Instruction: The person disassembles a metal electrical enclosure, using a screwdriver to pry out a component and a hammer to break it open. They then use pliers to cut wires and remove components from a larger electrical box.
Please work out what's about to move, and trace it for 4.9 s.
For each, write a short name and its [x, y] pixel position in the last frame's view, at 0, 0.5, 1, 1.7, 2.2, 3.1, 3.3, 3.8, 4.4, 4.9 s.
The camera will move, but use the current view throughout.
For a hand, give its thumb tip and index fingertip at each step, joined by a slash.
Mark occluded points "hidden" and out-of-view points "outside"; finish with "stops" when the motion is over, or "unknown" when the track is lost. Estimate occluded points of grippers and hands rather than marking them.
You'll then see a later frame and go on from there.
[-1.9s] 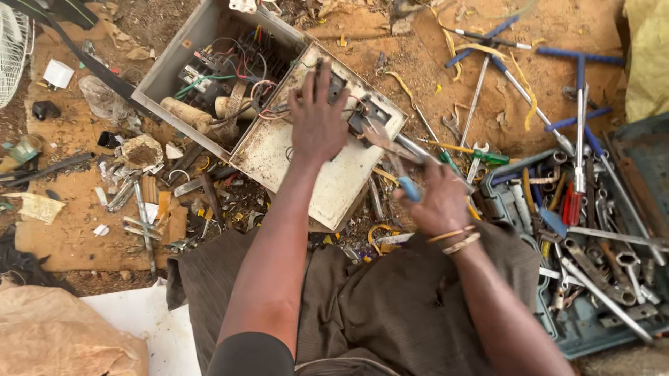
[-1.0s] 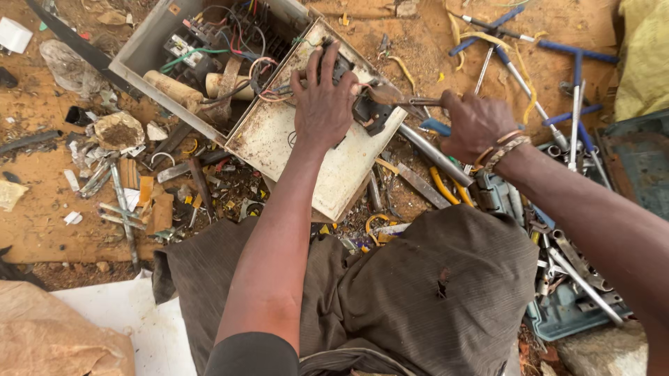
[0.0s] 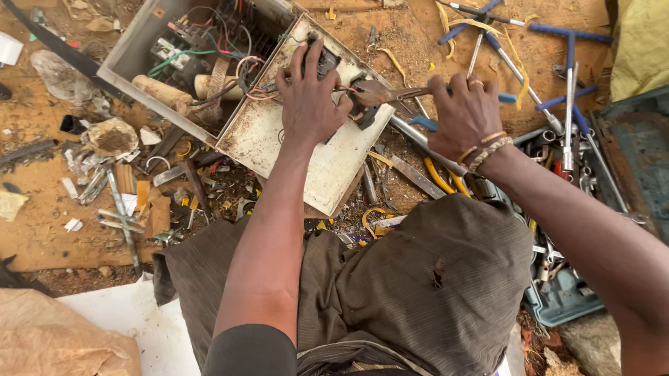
blue-handled cutting pliers: [408, 95] [404, 82] [394, 81] [387, 62] [396, 73] [399, 83] [403, 91] [402, 95] [398, 86] [400, 67]
left hand: [341, 100]/[330, 90] [339, 85]/[334, 83] [343, 72]/[339, 67] [348, 86]/[340, 80] [353, 75]/[341, 83] [348, 71]/[343, 70] [347, 70]/[342, 69] [340, 74]/[338, 76] [344, 70]/[343, 71] [347, 69]/[346, 68]
right hand: [433, 124]/[439, 84] [435, 117]/[429, 52] [430, 89]/[426, 45] [431, 47]/[397, 16] [447, 69]/[423, 26] [463, 91]/[443, 52] [452, 114]/[448, 77] [444, 115]/[441, 73] [449, 106]/[429, 57] [461, 47]/[424, 27]

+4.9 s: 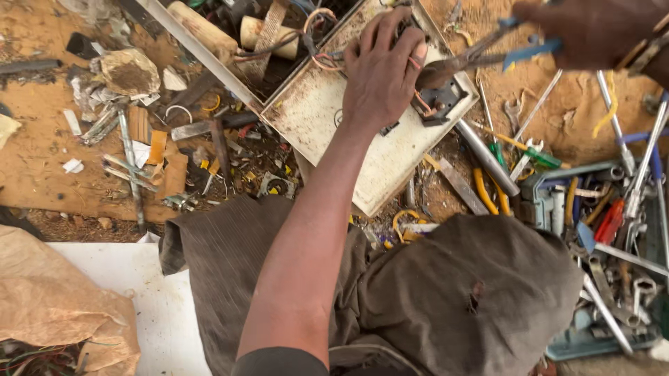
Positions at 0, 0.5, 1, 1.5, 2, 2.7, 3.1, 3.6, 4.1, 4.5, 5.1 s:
blue-handled cutting pliers: [476, 57] [548, 145] [484, 140] [405, 152] [403, 149] [405, 157] [406, 153] [419, 150] [415, 148] [406, 144] [454, 142]
metal electrical box with hinged door: [303, 50] [312, 47] [318, 41] [325, 49] [318, 49] [316, 51] [318, 55] [315, 51] [314, 57] stops
bunch of short red wires: hidden hidden [399, 82] [402, 72] [401, 71] [398, 69] [399, 70] [398, 70] [400, 71] [401, 70] [398, 65]
left hand: [424, 50]/[418, 46] [415, 103]/[402, 74] [394, 89]/[387, 78] [412, 60]/[406, 57] [413, 60]/[404, 62] [402, 65]/[395, 62] [409, 64]/[397, 63] [404, 67]/[391, 67] [410, 66]/[393, 68] [407, 66]/[393, 67] [399, 61]/[391, 58]
right hand: [556, 52]/[523, 17] [501, 173]/[507, 152] [455, 206]/[452, 151] [405, 197]/[404, 171] [405, 198]/[420, 159] [403, 200]/[411, 177] [408, 196]/[414, 171] [428, 190]/[436, 161] [419, 184]/[421, 172] [403, 189]/[415, 169] [444, 196]/[442, 161]

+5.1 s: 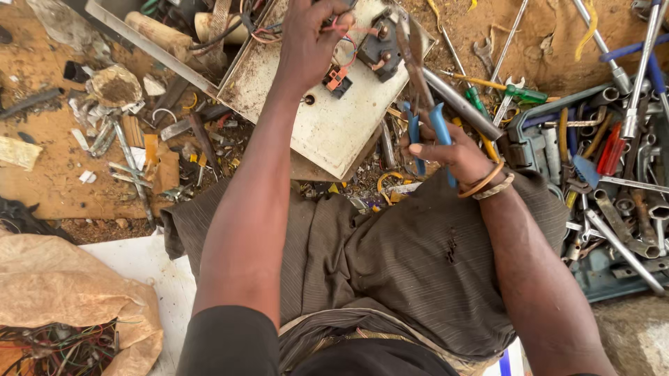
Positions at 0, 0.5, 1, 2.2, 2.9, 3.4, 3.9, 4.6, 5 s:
blue-handled cutting pliers: [421, 94] [430, 78] [400, 108] [371, 94] [393, 105] [393, 110] [382, 99] [394, 111] [369, 144]
bunch of short red wires: [350, 28] [323, 41] [342, 45] [330, 71] [327, 59] [334, 52] [334, 57] [297, 75] [303, 100]
left hand: [350, 24]/[343, 23] [321, 23]/[316, 24] [334, 54]/[323, 44] [323, 78]/[318, 73] [323, 55]/[318, 44] [339, 79]/[333, 53] [338, 48]/[334, 43] [295, 49]/[300, 58] [309, 75]/[310, 58]
right hand: [418, 150]/[416, 117] [418, 125]/[419, 120] [411, 152]/[433, 106] [404, 133]/[404, 104] [409, 148]/[432, 104] [413, 149]/[432, 106] [400, 137]/[423, 95] [397, 154]/[402, 137] [381, 175]/[375, 163]

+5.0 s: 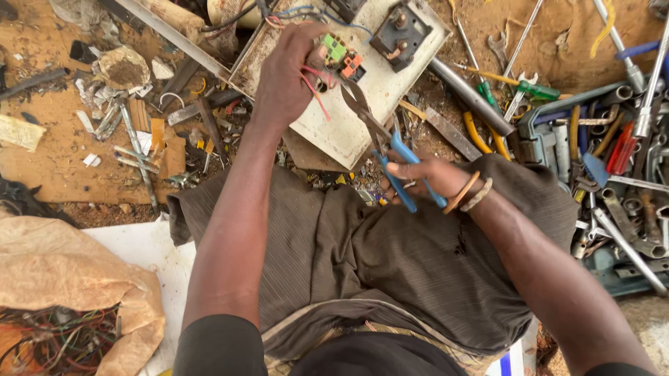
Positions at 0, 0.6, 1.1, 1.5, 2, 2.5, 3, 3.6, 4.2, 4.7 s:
blue-handled cutting pliers: [378, 136] [380, 142] [380, 143] [369, 137] [372, 136] [370, 147] [361, 117] [389, 136] [444, 135] [445, 115]
bunch of short red wires: [315, 88] [319, 107] [344, 88] [316, 97] [319, 96] [284, 81] [288, 83] [319, 73] [342, 52] [340, 50]
left hand: [322, 63]/[324, 45] [326, 68]/[326, 70] [353, 67]/[336, 42] [328, 57]/[329, 61] [331, 58]/[329, 66] [297, 35]/[301, 38] [298, 35]/[308, 41] [326, 42]/[329, 35] [329, 37]/[332, 11] [320, 38]/[318, 21]
right hand: [390, 167]/[383, 156] [385, 178]/[382, 166] [389, 182]/[377, 169] [378, 173]/[363, 165] [371, 177]/[364, 170] [374, 189]/[372, 190] [360, 158]/[377, 148] [385, 181]/[396, 170] [429, 183]/[431, 159] [421, 157]/[426, 135]

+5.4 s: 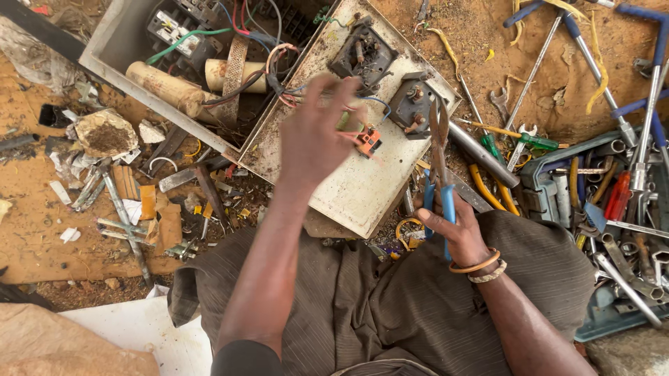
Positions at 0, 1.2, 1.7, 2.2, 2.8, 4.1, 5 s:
blue-handled cutting pliers: [439, 167] [440, 153] [452, 135] [473, 162] [449, 155] [449, 156] [456, 164]
bunch of short red wires: [350, 136] hidden outside hidden hidden hidden hidden
short reddish wire piece: hidden hidden hidden hidden [344, 90] [234, 143] hidden
left hand: [358, 109]/[352, 88] [258, 242]/[270, 221] outside [288, 156]/[274, 145] [334, 68]/[333, 65] [209, 146]/[214, 120] [89, 351]/[58, 360]
right hand: [423, 211]/[421, 199] [424, 187]/[425, 171] [432, 165]/[440, 161] [448, 188]/[448, 176] [423, 193]/[424, 180] [426, 190]/[427, 175] [435, 193]/[430, 173]

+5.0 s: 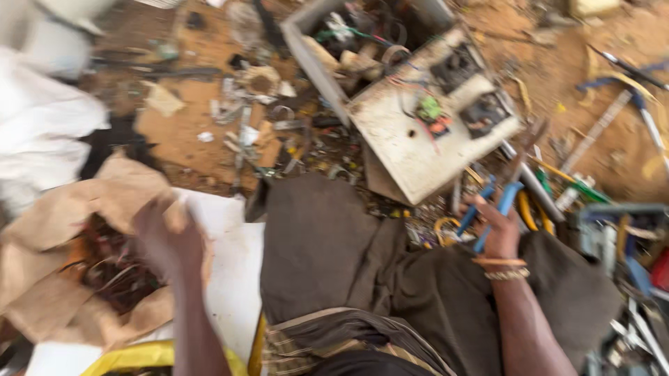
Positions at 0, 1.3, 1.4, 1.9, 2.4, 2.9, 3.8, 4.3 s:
blue-handled cutting pliers: [507, 183] [495, 141] [492, 132] [492, 120] [513, 118] [521, 133] [473, 134] [468, 133]
left hand: [189, 206]/[171, 200] [424, 99]/[430, 94] [425, 99]/[432, 93] [432, 97]/[440, 91] [426, 94]/[431, 86] [426, 74]/[421, 81] [420, 62]/[413, 60] [424, 63]/[416, 62]
right hand: [482, 201]/[481, 189] [497, 181]/[532, 143] [509, 170]/[537, 129] [538, 143]/[543, 120] [570, 140]/[573, 103] [559, 165]/[580, 121] [479, 167]/[516, 130] [468, 163]/[508, 140]

